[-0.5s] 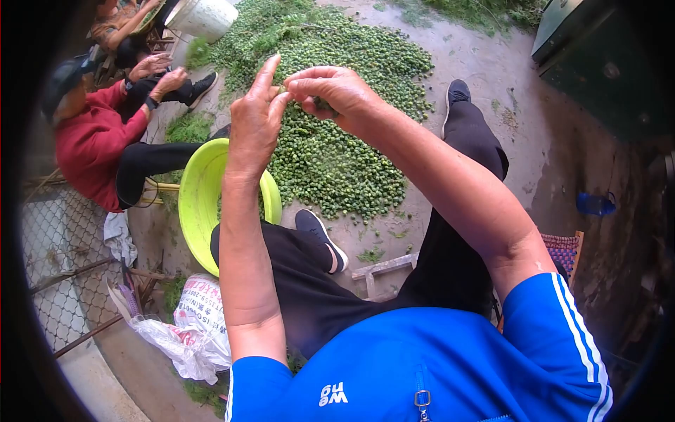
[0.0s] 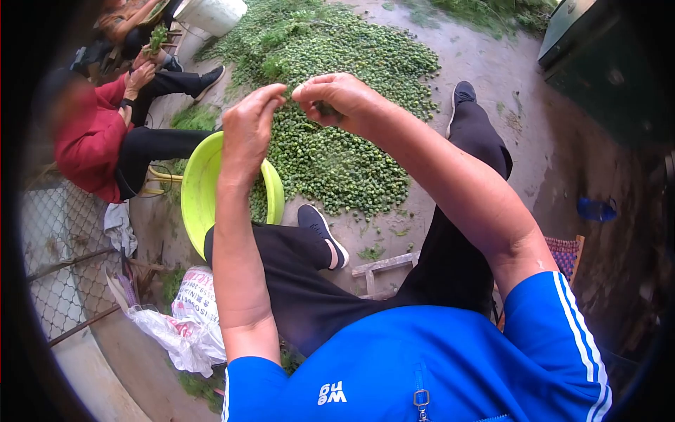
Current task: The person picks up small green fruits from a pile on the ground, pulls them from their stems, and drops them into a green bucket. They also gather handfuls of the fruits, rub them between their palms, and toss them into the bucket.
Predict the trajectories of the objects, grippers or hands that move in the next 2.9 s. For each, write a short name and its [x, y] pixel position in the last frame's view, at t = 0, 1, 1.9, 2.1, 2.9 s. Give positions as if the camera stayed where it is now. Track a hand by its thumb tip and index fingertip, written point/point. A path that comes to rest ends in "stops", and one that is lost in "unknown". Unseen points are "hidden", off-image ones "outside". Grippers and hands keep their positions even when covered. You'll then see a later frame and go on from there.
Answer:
handful of small green fruits: [326, 109] [345, 72] [342, 77] [336, 72] [334, 80]
left hand: [277, 102]/[280, 83] [351, 86]/[350, 62] [329, 74]/[332, 59] [294, 64]/[314, 47] [292, 75]/[290, 66]
right hand: [295, 94]/[302, 100] [354, 46]/[317, 46] [354, 56]/[326, 53] [350, 49]/[329, 51] [340, 58]/[320, 59]

